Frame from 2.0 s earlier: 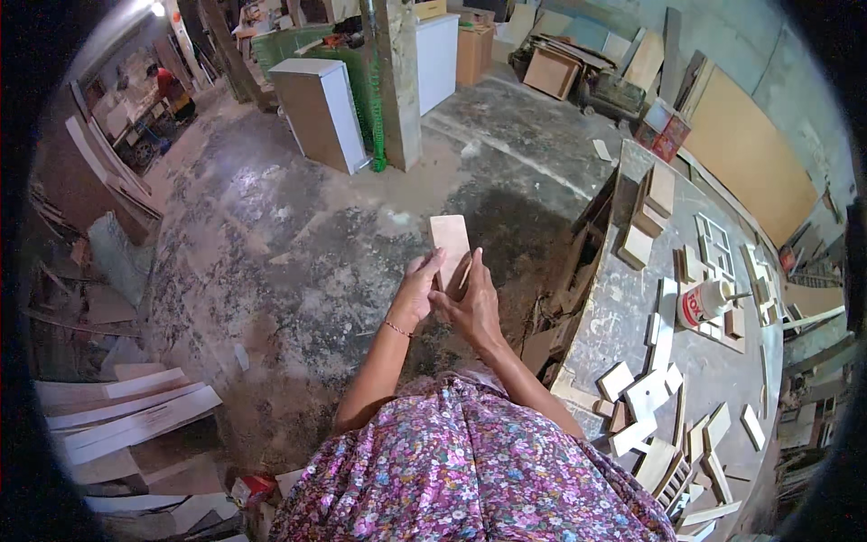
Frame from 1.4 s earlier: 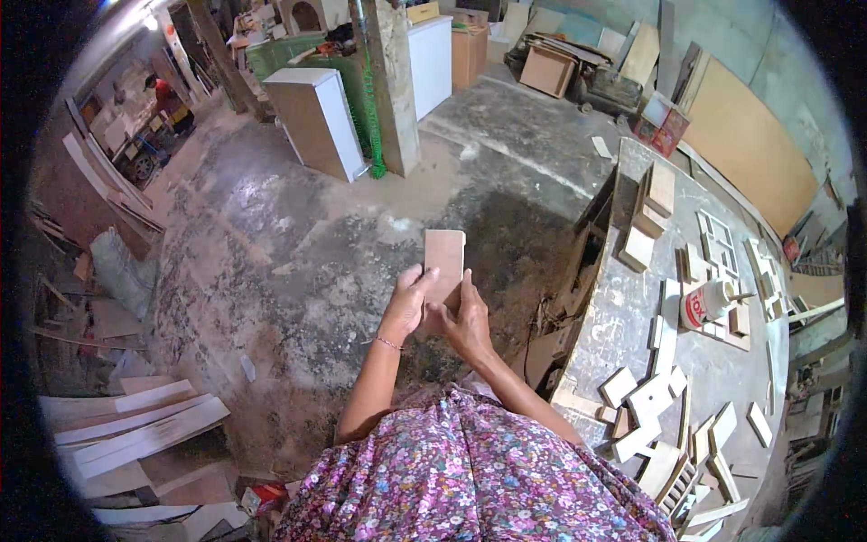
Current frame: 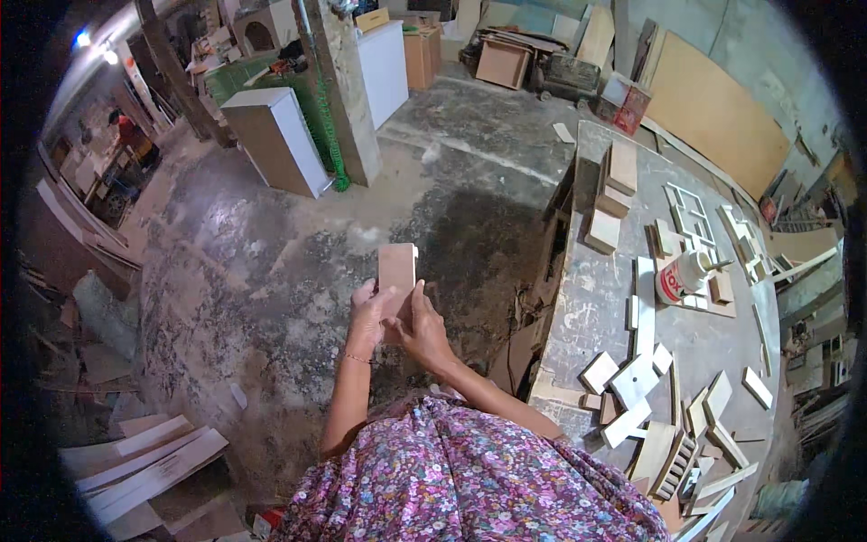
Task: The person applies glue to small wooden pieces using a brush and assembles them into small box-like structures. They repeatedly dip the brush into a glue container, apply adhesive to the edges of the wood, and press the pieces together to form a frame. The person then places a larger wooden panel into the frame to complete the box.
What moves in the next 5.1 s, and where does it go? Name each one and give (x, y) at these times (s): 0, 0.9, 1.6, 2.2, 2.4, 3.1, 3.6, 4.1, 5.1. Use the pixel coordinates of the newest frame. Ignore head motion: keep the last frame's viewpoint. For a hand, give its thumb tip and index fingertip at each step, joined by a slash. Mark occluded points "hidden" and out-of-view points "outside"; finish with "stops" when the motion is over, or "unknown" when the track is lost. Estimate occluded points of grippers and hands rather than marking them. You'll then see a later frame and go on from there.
small plywood panel with raised end strips: (397, 278) (473, 272) (516, 316) (561, 347) (560, 348) (576, 348) (532, 320) (528, 320) (607, 324)
sanding block with a dark spot: (633, 381) (633, 381) (633, 381) (633, 381) (633, 381) (634, 370) (616, 345) (588, 320) (646, 324)
left hand: (393, 286)/(395, 280) (468, 272)/(472, 272) (515, 288)/(529, 301) (564, 317)/(579, 330) (564, 319)/(579, 337) (582, 335)/(585, 339) (533, 308)/(533, 305) (521, 299)/(530, 299) (619, 296)/(624, 305)
right hand: (392, 321)/(424, 278) (474, 297)/(493, 274) (544, 322)/(556, 308) (597, 336)/(597, 332) (603, 341)/(606, 337) (617, 373)/(663, 378) (613, 354)/(628, 350) (589, 344)/(614, 324) (635, 348)/(661, 327)

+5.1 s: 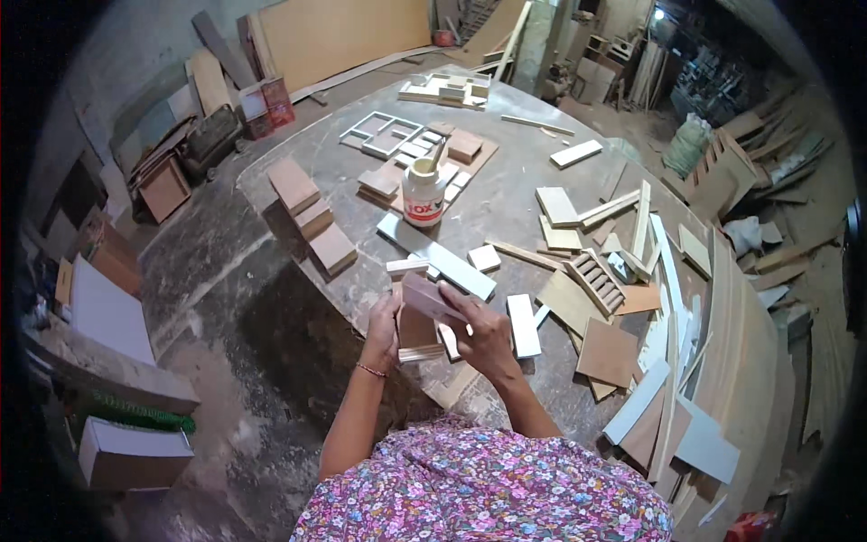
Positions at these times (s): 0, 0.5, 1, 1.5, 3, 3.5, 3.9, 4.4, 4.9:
small plywood panel with raised end strips: (416, 314) (422, 307) (412, 301) (397, 293) (421, 300) (439, 309) (431, 301) (430, 296) (418, 297)
sanding block with a dark spot: (435, 301) (433, 295) (429, 292) (408, 283) (441, 289) (454, 302) (454, 295) (464, 283) (446, 273)
left hand: (395, 289)/(407, 286) (408, 282)/(424, 282) (399, 279)/(414, 278) (382, 276)/(395, 273) (394, 276)/(418, 279) (426, 296)/(428, 296) (417, 288)/(427, 284) (432, 296)/(429, 280) (425, 298)/(423, 288)
right hand: (452, 318)/(448, 285) (456, 316)/(452, 282) (453, 315)/(449, 280) (431, 302)/(424, 268) (457, 311)/(459, 278) (466, 318)/(475, 289) (463, 310)/(475, 283) (476, 301)/(490, 270) (461, 291)/(467, 261)

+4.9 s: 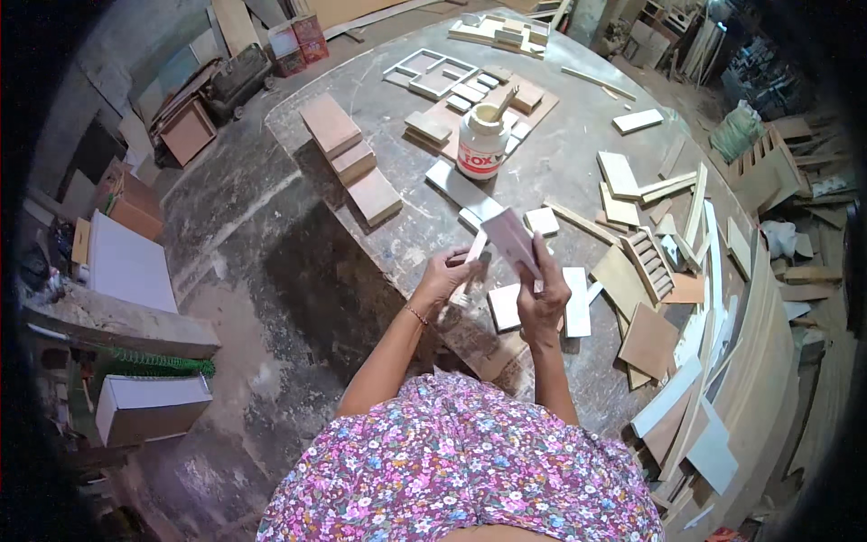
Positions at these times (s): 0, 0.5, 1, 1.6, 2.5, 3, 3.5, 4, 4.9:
small plywood panel with raised end strips: (470, 262) (449, 269) (445, 262) (432, 264) (432, 264) (432, 264) (433, 261) (439, 266) (450, 245)
sanding block with a dark spot: (513, 245) (470, 250) (486, 254) (490, 259) (495, 258) (490, 263) (486, 261) (482, 244) (501, 247)
left hand: (478, 263)/(475, 250) (457, 264)/(451, 253) (440, 262)/(428, 255) (458, 408)/(489, 392) (332, 402)/(369, 397) (426, 270)/(414, 262) (448, 269)/(407, 231) (446, 262)/(408, 238) (457, 265)/(410, 212)
right hand: (524, 265)/(537, 234) (489, 268)/(488, 233) (495, 267)/(509, 237) (500, 266)/(521, 244) (509, 265)/(521, 243) (501, 277)/(511, 262) (498, 275)/(508, 262) (494, 262)/(506, 243) (510, 260)/(525, 251)

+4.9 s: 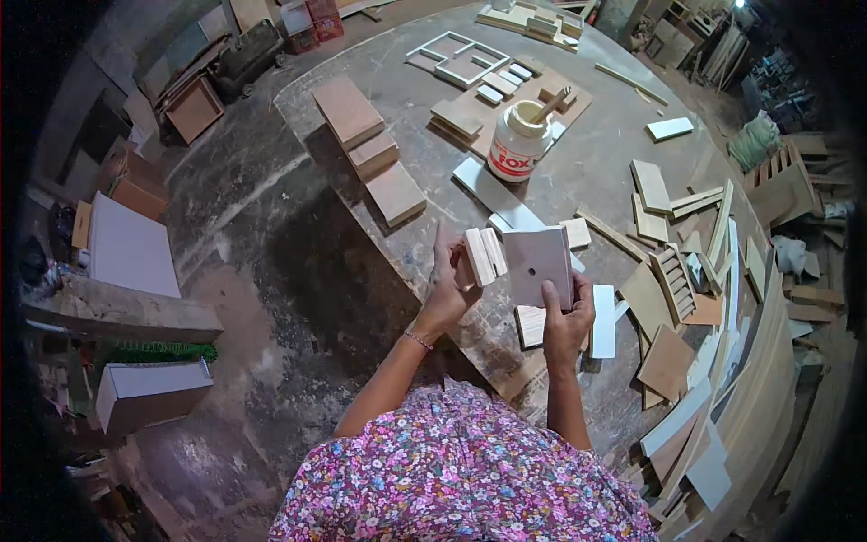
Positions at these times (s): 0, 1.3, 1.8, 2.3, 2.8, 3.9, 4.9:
left hand: (487, 281)/(439, 220) (507, 285)/(447, 207) (505, 280)/(451, 204) (507, 278)/(450, 203) (507, 278)/(454, 202) (518, 283)/(453, 206) (484, 268)/(479, 235)
right hand: (548, 283)/(563, 272) (540, 288)/(559, 273) (539, 287)/(560, 270) (536, 287)/(557, 271) (531, 289)/(555, 272) (540, 286)/(560, 272) (548, 290)/(566, 278)

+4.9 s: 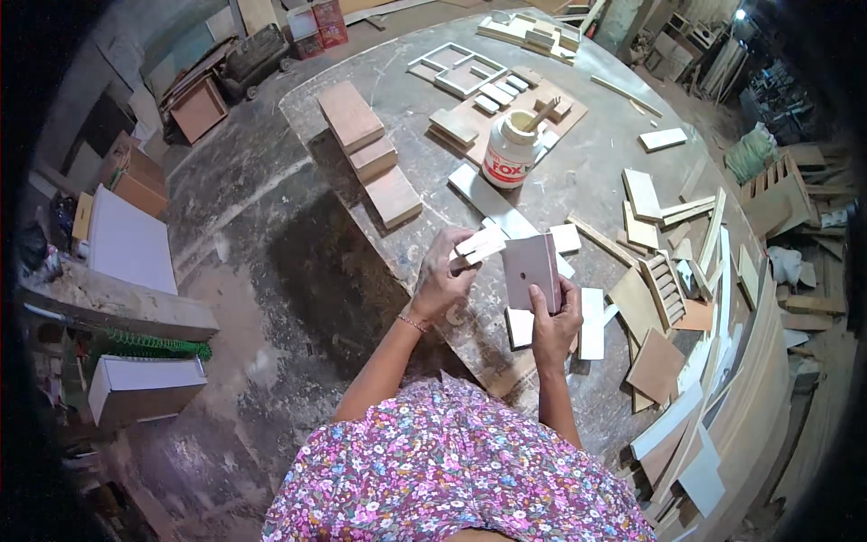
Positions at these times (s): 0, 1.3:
small plywood panel with raised end strips: (475, 251) (457, 279)
sanding block with a dark spot: (531, 272) (486, 328)
left hand: (475, 267)/(470, 236) (460, 286)/(462, 271)
right hand: (535, 289)/(554, 278) (488, 347)/(509, 323)

